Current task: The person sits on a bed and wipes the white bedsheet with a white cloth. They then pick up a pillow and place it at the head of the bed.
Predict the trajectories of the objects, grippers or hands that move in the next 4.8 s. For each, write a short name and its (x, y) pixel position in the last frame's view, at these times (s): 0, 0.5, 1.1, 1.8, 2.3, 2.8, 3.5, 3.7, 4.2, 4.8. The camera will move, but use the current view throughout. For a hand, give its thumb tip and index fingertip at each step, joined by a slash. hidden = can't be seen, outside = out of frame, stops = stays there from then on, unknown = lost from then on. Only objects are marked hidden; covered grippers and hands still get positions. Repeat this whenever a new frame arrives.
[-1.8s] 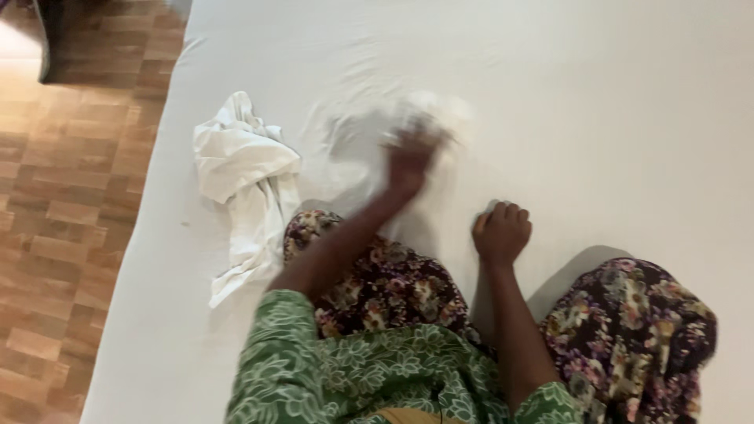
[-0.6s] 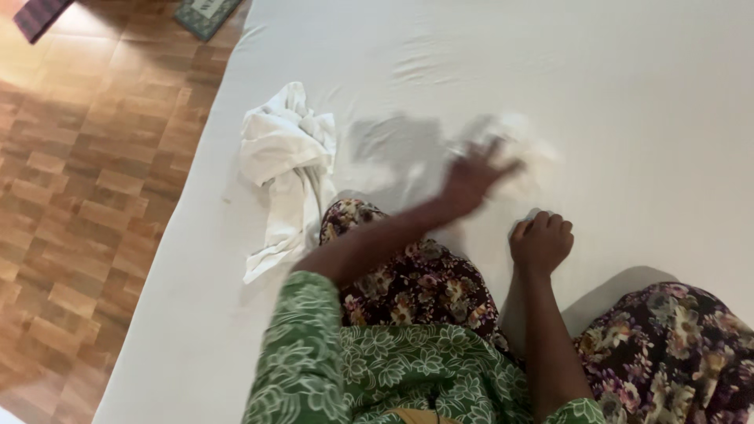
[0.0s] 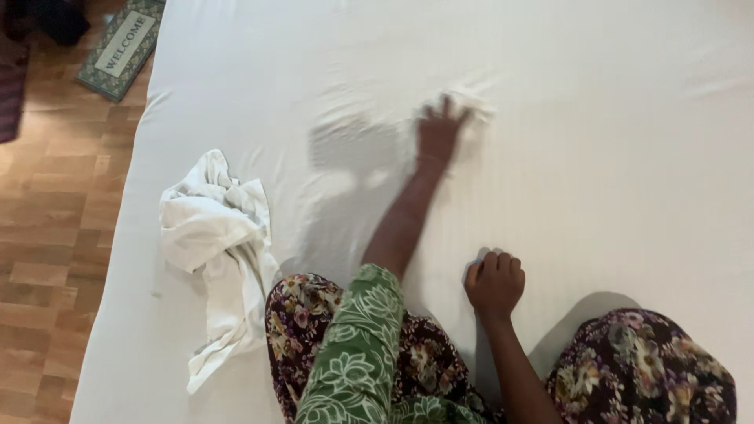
cream-white bunched cloth: (462, 118) (281, 167) (508, 249) (461, 134) (464, 182) (495, 157) (451, 180) (451, 214) (511, 223) (596, 179)
left hand: (455, 119)/(468, 107) (290, 165)/(283, 154) (549, 330)/(576, 293) (502, 139)/(499, 103) (496, 209)/(500, 175) (525, 173)/(529, 147) (461, 194)/(464, 163) (475, 226)/(478, 197) (509, 251)/(523, 206) (600, 192)/(618, 167)
right hand: (481, 261)/(489, 265) (478, 261)/(485, 261) (411, 280)/(425, 253) (408, 285)/(427, 254) (416, 278)/(434, 247) (420, 272)/(437, 244) (425, 267)/(442, 239) (424, 266)/(444, 240) (428, 262)/(443, 238) (424, 270)/(443, 243)

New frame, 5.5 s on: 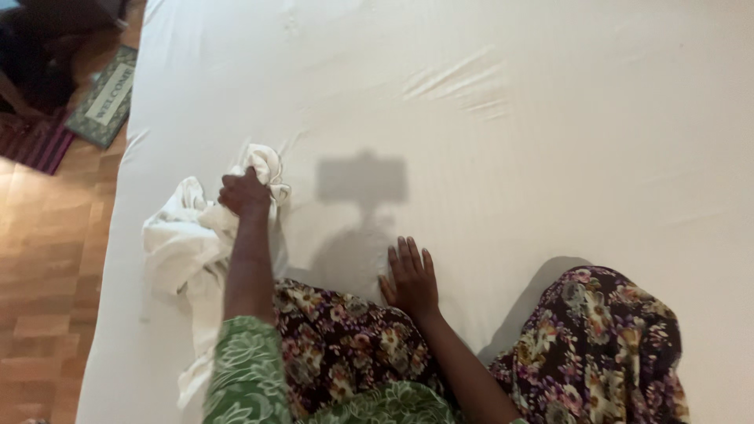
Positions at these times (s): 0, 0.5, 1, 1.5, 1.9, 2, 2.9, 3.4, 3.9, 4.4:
cream-white bunched cloth: (259, 179) (472, 219) (388, 144) (286, 193) (230, 241) (242, 238) (431, 288) (387, 254) stops
white crumpled cloth: (191, 261) (191, 261) (191, 261) (191, 261) (191, 261) (182, 273) (467, 226) (537, 240) (461, 260) (489, 255)
left hand: (261, 178)/(253, 170) (480, 223)/(497, 204) (398, 150)/(388, 126) (289, 199)/(252, 175) (238, 242)/(198, 239) (250, 241)/(213, 238) (417, 282)/(420, 247) (389, 246)/(361, 235) (391, 246)/(363, 235) (382, 234)/(355, 225)
right hand: (382, 277)/(394, 247) (389, 280)/(398, 249) (392, 278)/(401, 246) (392, 284)/(402, 252) (391, 285)/(399, 256) (390, 286)/(398, 257) (454, 244)/(466, 224) (496, 252)/(568, 226) (437, 281)/(459, 243) (514, 258)/(530, 248)

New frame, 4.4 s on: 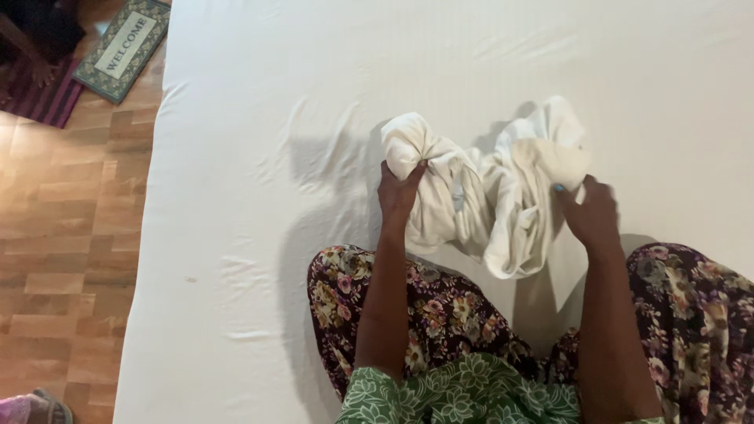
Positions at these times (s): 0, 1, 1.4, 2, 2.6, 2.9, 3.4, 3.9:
white crumpled cloth: (533, 186) (503, 170) (691, 186) (485, 135) (614, 113) (465, 64) (516, 74) (491, 40)
left hand: (427, 164)/(395, 159) (430, 178)/(396, 165) (439, 176)/(408, 158) (436, 172)/(407, 157) (439, 179)/(409, 161) (442, 181)/(412, 163) (444, 171)/(415, 155) (436, 174)/(407, 155)
right hand: (559, 188)/(573, 180) (489, 187)/(523, 169) (669, 175)/(747, 183) (454, 170)/(476, 136) (588, 109)/(638, 80) (437, 88)/(448, 49) (514, 115)/(543, 76) (468, 58)/(494, 30)

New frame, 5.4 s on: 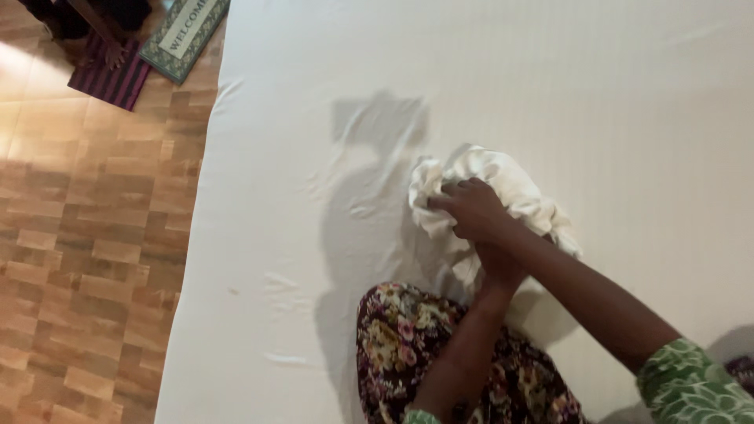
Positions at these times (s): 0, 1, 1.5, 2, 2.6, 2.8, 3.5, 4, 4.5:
cream-white bunched cloth: (501, 194) (448, 222) (449, 213) (468, 211) (472, 230) (470, 228) (470, 226) (481, 227) (486, 222)
white crumpled cloth: (448, 203) (525, 280) (710, 274) (593, 247) outside (632, 244) outside (695, 173) outside
left hand: (541, 228)/(509, 198) (456, 212)/(417, 196) (454, 207)/(416, 195) (475, 208)/(440, 188) (488, 224)/(461, 195) (486, 219)/(461, 193) (487, 219)/(459, 191) (494, 217)/(469, 192) (499, 217)/(471, 191)
right hand: (459, 228)/(427, 204) (471, 298)/(485, 260) (670, 252)/(723, 247) (594, 279)/(611, 261) (751, 252)/outside (575, 256)/(603, 229) outside (669, 176)/(689, 150) outside

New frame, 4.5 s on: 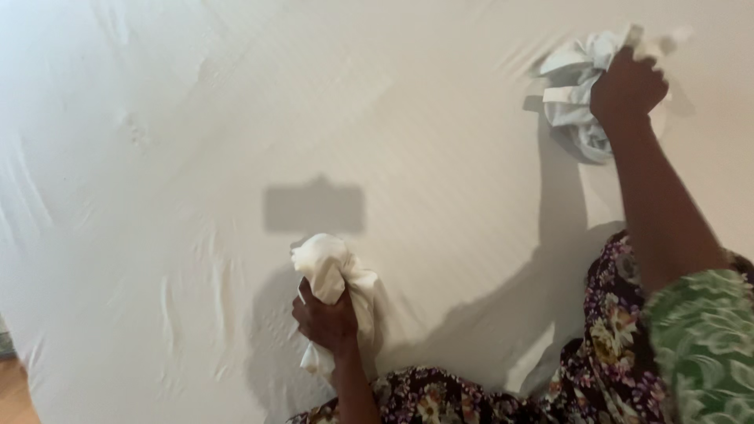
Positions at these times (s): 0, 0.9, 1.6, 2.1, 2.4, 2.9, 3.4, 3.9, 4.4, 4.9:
cream-white bunched cloth: (336, 292) (343, 309) (328, 305) (324, 308) (323, 315) (315, 411) outside outside (281, 379) (305, 370)
white crumpled cloth: (595, 92) (439, 199) (411, 313) (506, 260) (421, 331) (440, 340) (442, 338) (316, 342) (302, 304) (327, 309)
left hand: (342, 279)/(303, 279) (351, 295)/(310, 293) (338, 293)/(306, 287) (328, 303)/(291, 295) (331, 311)/(292, 306) (324, 405)/(276, 415) (327, 418)/(295, 416) (316, 399)/(284, 383) (293, 342)/(278, 337) (314, 334)/(312, 334)
right hand: (599, 73)/(620, 51) (460, 210)/(456, 189) (397, 334)/(391, 307) (485, 272)/(494, 247) (385, 366)/(390, 334) (445, 345)/(439, 334) (451, 347)/(442, 336) (309, 355)/(298, 338) (285, 310)/(300, 300) (308, 321)/(322, 312)

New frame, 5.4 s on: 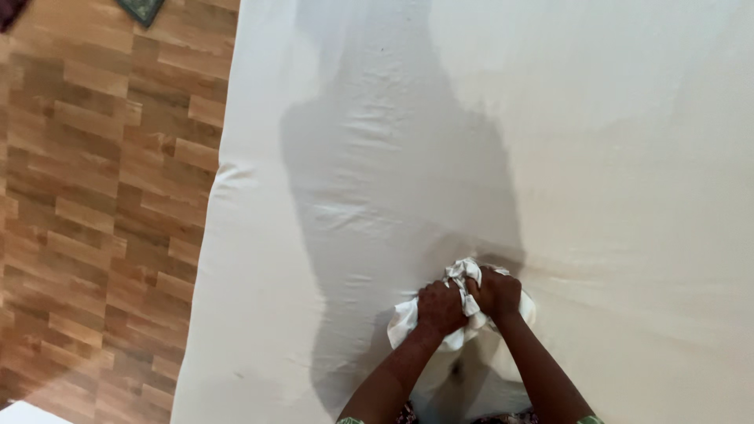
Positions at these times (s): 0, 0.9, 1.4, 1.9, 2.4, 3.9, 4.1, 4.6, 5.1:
cream-white bunched cloth: (424, 318) (448, 323) (418, 317) (423, 274) (432, 265) (430, 274) (431, 274) (435, 266) (434, 273)
white crumpled cloth: (489, 294) (508, 278) (476, 299) (598, 271) (549, 245) (600, 216) (508, 215) (691, 290) (579, 213)
left hand: (463, 306)/(450, 289) (494, 316)/(478, 304) (452, 327)/(457, 288) (445, 275)/(436, 247) (443, 266)/(437, 230) (452, 273)/(443, 243) (451, 273)/(447, 238) stops
right hand: (467, 280)/(476, 278) (500, 272)/(510, 271) (481, 295)/(497, 289) (569, 252)/(626, 260) (526, 265)/(574, 255) (573, 206)/(606, 207) (474, 216)/(494, 201) (702, 276)/(729, 297) (539, 208)/(563, 192)

